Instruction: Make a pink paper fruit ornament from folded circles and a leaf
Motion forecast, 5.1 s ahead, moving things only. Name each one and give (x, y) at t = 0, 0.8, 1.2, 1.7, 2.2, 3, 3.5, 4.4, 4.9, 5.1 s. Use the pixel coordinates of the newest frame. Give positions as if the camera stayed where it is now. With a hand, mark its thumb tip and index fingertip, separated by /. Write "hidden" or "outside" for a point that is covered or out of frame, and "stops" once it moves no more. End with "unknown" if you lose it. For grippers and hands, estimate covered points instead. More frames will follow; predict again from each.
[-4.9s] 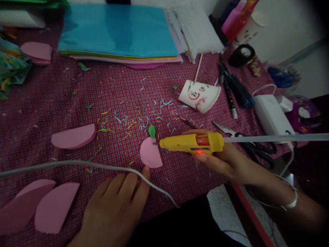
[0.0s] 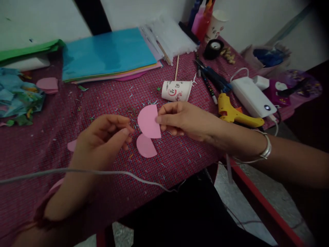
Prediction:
folded pink paper circle: (149, 121) (145, 144) (145, 145) stops
pink paper fruit with green leaf: (146, 145) (146, 145) (146, 145) (146, 145) (146, 145) (146, 145) (146, 145) (146, 145) (146, 140) (147, 139)
left hand: (132, 131)/(132, 126) (135, 144)/(136, 147) (135, 142)/(136, 146) (135, 140)/(135, 147) (137, 142)/(136, 147) (138, 142)/(135, 149) (136, 142)/(134, 146) (137, 143)/(135, 144) (137, 144)/(147, 135) (137, 145)/(147, 135)
right hand: (154, 122)/(162, 125) (150, 142)/(154, 144) (151, 143)/(155, 146) (150, 142)/(154, 145) (152, 142)/(155, 146) (160, 141)/(146, 139) (159, 142)/(146, 140) (162, 144)/(150, 146) (162, 152)/(154, 153) (162, 152)/(153, 152)

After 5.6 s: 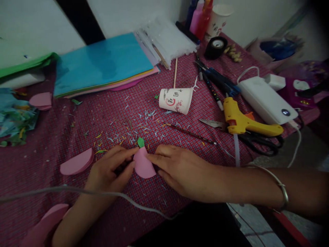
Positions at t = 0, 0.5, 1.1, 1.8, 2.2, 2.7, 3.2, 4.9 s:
pink paper fruit with green leaf: (143, 158) (141, 160) (137, 165) (138, 162) (143, 158) (144, 155) (143, 154) (143, 161)
left hand: (135, 162)/(142, 150) (129, 159)/(138, 151) (127, 162)/(138, 157) (127, 161)/(142, 150) (133, 159)/(143, 149) (136, 156)/(149, 146) (136, 157)/(140, 159) unknown
right hand: (158, 170)/(149, 167) (159, 170)/(146, 162) (159, 173)/(141, 159) (158, 176)/(142, 166) (157, 185)/(147, 170) (164, 188)/(152, 179) (163, 170)/(151, 169) (162, 168)/(150, 166)

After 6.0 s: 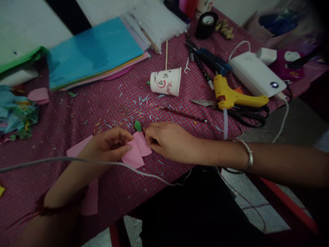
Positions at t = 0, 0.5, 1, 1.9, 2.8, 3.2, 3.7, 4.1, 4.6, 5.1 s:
folded pink paper circle: (132, 155) (131, 153) (138, 144) (139, 145) (139, 145) (140, 145) (141, 145) (143, 146) (141, 147) (140, 144)
left hand: (135, 146)/(134, 142) (127, 141)/(123, 141) (139, 132)/(133, 130) (139, 133)/(133, 132) (138, 134)/(135, 134) (138, 135)/(136, 135) (140, 135)/(138, 135) (139, 135)/(141, 136) (135, 139)/(142, 136) (115, 142)/(127, 137)
right hand: (150, 141)/(149, 144) (160, 150)/(154, 153) (160, 147)/(153, 151) (160, 150)/(152, 152) (157, 152)/(154, 154) (157, 151)/(152, 152) (156, 153)/(151, 152) (156, 153)/(154, 152) (156, 150)/(145, 147) (159, 160)/(141, 159)

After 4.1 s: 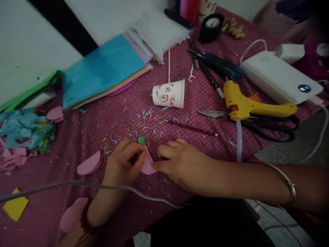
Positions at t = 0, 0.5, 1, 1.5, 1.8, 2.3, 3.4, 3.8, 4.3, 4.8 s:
yellow hot glue gun: (244, 105) (244, 105) (244, 105) (244, 105) (244, 105) (244, 105) (244, 105) (235, 103) (242, 99) (295, 100)
folded pink paper circle: (98, 220) (98, 220) (98, 220) (98, 220) (98, 219) (104, 218) (138, 188) (126, 181) (108, 172) hidden
left hand: (143, 151)/(146, 153) (139, 156)/(147, 151) (119, 162)/(130, 156) (67, 200)/(71, 185) (109, 217)/(96, 208) (105, 226)/(106, 204) (138, 180)/(141, 181) unknown
right hand: (161, 171)/(159, 169) (161, 168)/(149, 164) (165, 179)/(146, 178) (163, 177)/(142, 176) (164, 179)/(142, 178) (162, 183)/(146, 178) (152, 186)/(153, 189) (235, 127)/(218, 106) (248, 114)/(242, 102) (248, 134)/(217, 143)

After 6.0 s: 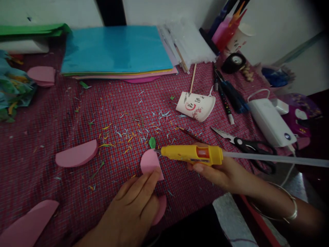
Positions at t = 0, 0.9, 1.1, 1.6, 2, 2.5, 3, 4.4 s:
yellow hot glue gun: (196, 154) (201, 165) (204, 172) (208, 181) (200, 157) (192, 166) (203, 176) (201, 170)
left hand: (156, 204)/(157, 200) (153, 207)/(159, 197) (154, 207)/(160, 197) (154, 210)/(161, 198) (152, 211)/(162, 198) (153, 216)/(161, 198) (149, 217)/(160, 201) (149, 216)/(161, 200)
right hand: (190, 166)/(186, 164) (197, 178)/(193, 173) (202, 185)/(198, 180) (208, 194)/(205, 191) (192, 171)/(187, 164) (184, 181)/(181, 174) (196, 190)/(193, 185) (193, 182)/(191, 179)

